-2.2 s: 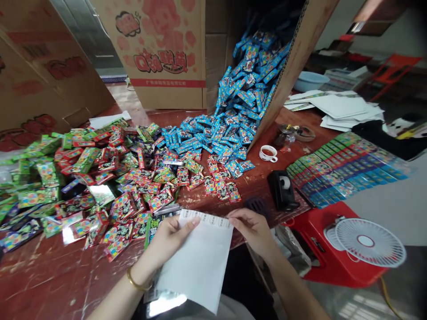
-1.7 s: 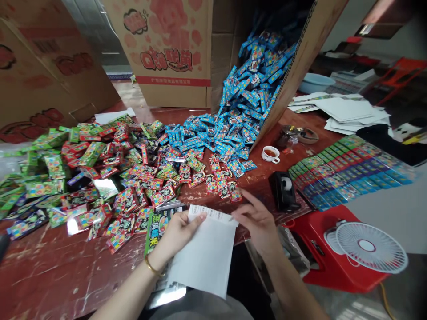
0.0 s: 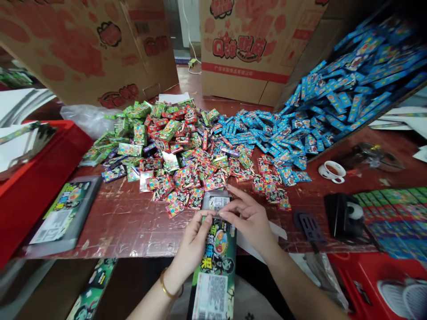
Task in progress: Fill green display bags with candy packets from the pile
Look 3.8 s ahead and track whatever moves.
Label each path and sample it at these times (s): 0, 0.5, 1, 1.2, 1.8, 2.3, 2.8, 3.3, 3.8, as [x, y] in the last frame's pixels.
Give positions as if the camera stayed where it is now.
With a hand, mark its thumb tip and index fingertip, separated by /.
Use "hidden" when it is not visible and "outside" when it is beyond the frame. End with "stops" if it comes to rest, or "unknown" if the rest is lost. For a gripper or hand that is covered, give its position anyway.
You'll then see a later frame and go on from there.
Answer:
green display bag: [215, 267] [215, 263] [197, 227] [208, 246] [212, 277] [209, 280] [210, 273] [215, 274] [219, 274]
left hand: [212, 217]/[216, 214] [217, 216]/[215, 208] [179, 197]/[155, 178] [224, 257]/[221, 215] [208, 233]/[199, 227] [207, 229]/[206, 226] [210, 226]/[213, 229] [222, 228]/[218, 227] [226, 231]/[219, 221]
right hand: [223, 212]/[225, 187] [219, 216]/[223, 187] [229, 244]/[237, 205] [233, 243]/[242, 197] [228, 230]/[238, 213] [224, 228]/[235, 202] [231, 221]/[238, 203] [234, 233]/[236, 217] [223, 219]/[225, 222]

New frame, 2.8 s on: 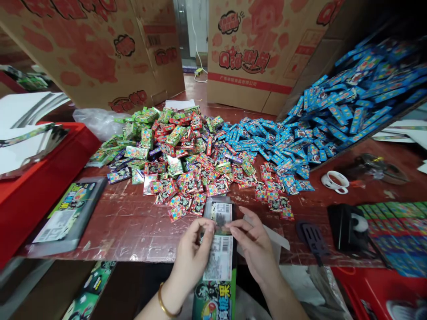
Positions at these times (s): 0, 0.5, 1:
left hand: [213, 232]/[217, 235] [226, 235]/[222, 234] [230, 238]/[222, 228]
right hand: [235, 228]/[242, 210] [237, 241]/[240, 224] [227, 226]/[229, 229]

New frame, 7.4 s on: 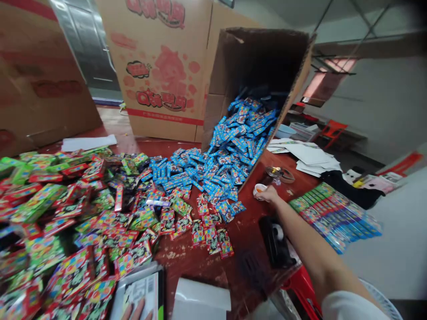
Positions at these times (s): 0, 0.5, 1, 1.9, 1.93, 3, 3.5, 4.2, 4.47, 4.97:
green display bag: [139, 304] [139, 304] [139, 304] outside outside outside outside outside outside outside

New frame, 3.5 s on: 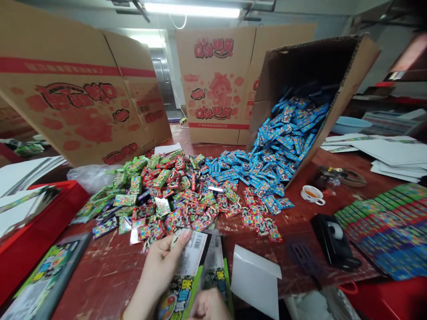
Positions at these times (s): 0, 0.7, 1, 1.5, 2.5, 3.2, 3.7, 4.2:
green display bag: [185, 280] [197, 263] [195, 262] [192, 269] outside outside outside [158, 300]
green candy packet: hidden hidden hidden hidden hidden hidden [165, 228] [196, 253]
left hand: [191, 234]/[183, 256] [186, 267]/[181, 252] [184, 271]/[176, 254] [178, 280]/[172, 259] [152, 314]/[148, 295] [104, 307]/[113, 307] [110, 294]/[123, 285] [168, 266]/[176, 264]
right hand: outside [203, 252]/[204, 238] [204, 252]/[201, 243] [194, 263]/[201, 243] [163, 298]/[159, 299] [163, 225]/[169, 216] [162, 226]/[166, 214] [193, 246]/[191, 237]

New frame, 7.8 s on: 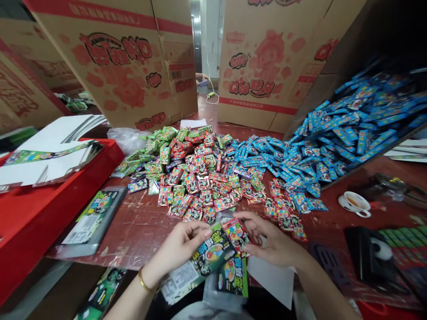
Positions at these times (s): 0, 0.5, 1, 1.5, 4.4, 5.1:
green display bag: [199, 264] [203, 267] [213, 253] [211, 262] hidden [202, 240]
red candy packet: [237, 236] [249, 244] [235, 214] hidden hidden hidden
purple candy packet: hidden hidden hidden hidden [241, 170] [248, 194]
left hand: [213, 234]/[217, 232] [221, 236]/[222, 240] [219, 219]/[221, 223] [218, 227]/[220, 233] unknown
right hand: [244, 249]/[235, 220] [241, 243]/[237, 227] [235, 215]/[234, 214] [225, 227]/[223, 210] [238, 158]/[241, 155] [249, 198]/[254, 188]

